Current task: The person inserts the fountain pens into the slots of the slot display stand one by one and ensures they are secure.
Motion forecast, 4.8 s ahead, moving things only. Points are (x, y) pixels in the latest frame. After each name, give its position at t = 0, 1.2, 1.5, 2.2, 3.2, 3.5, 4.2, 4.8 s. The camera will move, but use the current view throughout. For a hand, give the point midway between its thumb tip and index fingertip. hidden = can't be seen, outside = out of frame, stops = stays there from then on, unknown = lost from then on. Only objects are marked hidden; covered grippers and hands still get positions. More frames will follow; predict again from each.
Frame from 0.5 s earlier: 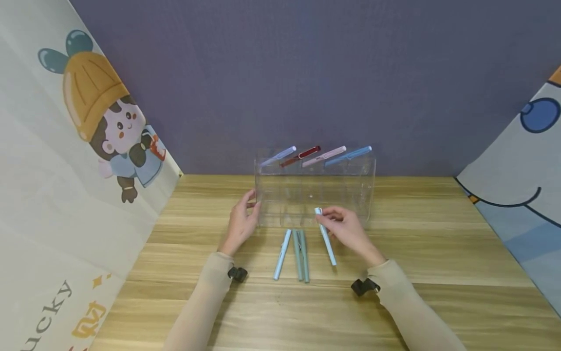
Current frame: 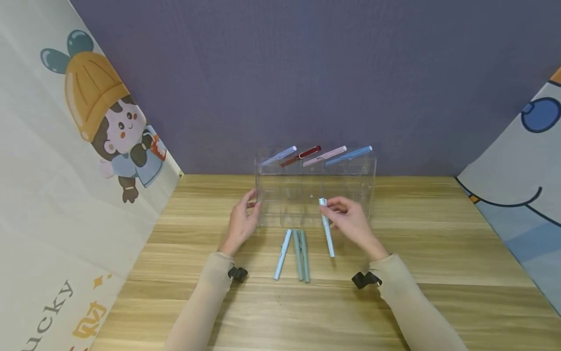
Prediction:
light blue fountain pen: (327, 228) (343, 206) (347, 202) (359, 195) (376, 183) (380, 179) (388, 171) (394, 163)
right hand: (325, 209) (352, 188) (357, 186) (373, 177) (391, 171) (397, 168) (412, 157) (421, 146)

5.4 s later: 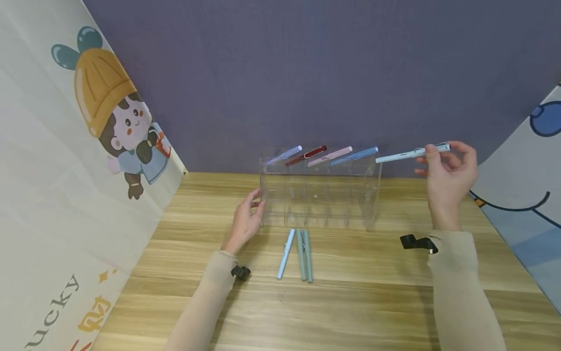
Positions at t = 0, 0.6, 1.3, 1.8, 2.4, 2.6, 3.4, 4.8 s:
light blue fountain pen: (412, 154) (408, 149) (394, 152) (383, 155) (378, 155) stops
right hand: (442, 144) (435, 141) (418, 143) (404, 146) (396, 145) (394, 145) (401, 145) (399, 145)

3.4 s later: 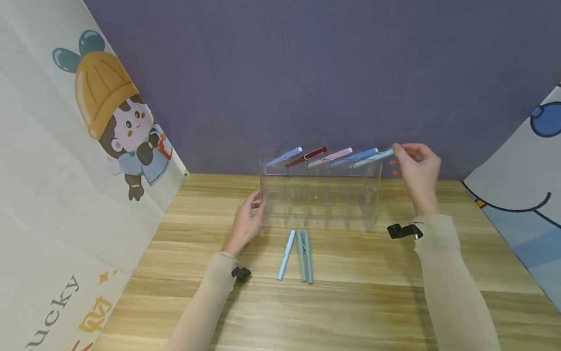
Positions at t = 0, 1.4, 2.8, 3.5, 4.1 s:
right hand: (401, 146) (399, 146) (402, 147) (398, 154) (383, 175)

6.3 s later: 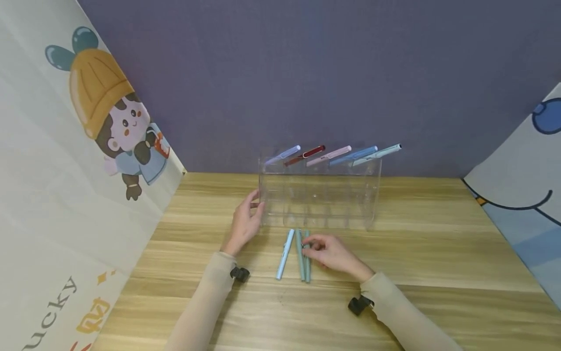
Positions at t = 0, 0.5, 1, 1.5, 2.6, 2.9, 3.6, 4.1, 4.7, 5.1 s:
green fountain pen: (308, 257) (317, 261) (321, 257) (327, 256) (326, 240) (324, 233) (325, 214) (324, 207) (318, 199) (314, 196)
right hand: (304, 251) (313, 248) (315, 252) (318, 252) (322, 225) (326, 215) (329, 200) (330, 193) (322, 187) (318, 187)

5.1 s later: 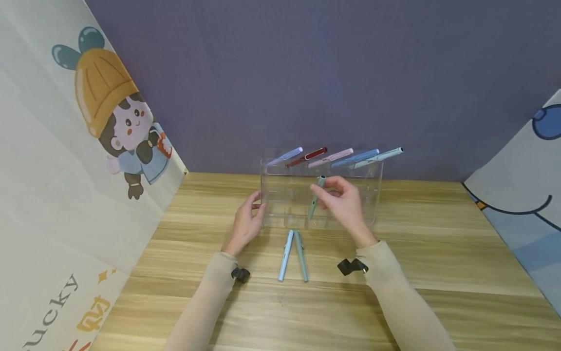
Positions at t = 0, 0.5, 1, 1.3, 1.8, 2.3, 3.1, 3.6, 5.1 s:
green fountain pen: (316, 197) (308, 190) (304, 184) (297, 184) (294, 184) (291, 185) (284, 185) stops
right hand: (319, 189) (320, 182) (317, 180) (309, 182) (306, 181) (301, 183) (294, 182) (296, 178) (300, 180)

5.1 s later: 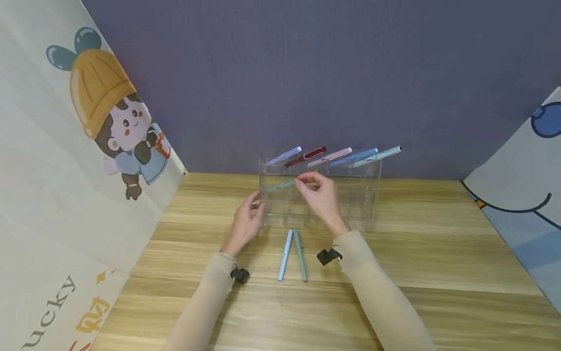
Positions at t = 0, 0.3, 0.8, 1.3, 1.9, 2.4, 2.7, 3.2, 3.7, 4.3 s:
right hand: (299, 180) (299, 181) (300, 181) (299, 181) (301, 180) (310, 190) (310, 202) (307, 224) (300, 236) (298, 244)

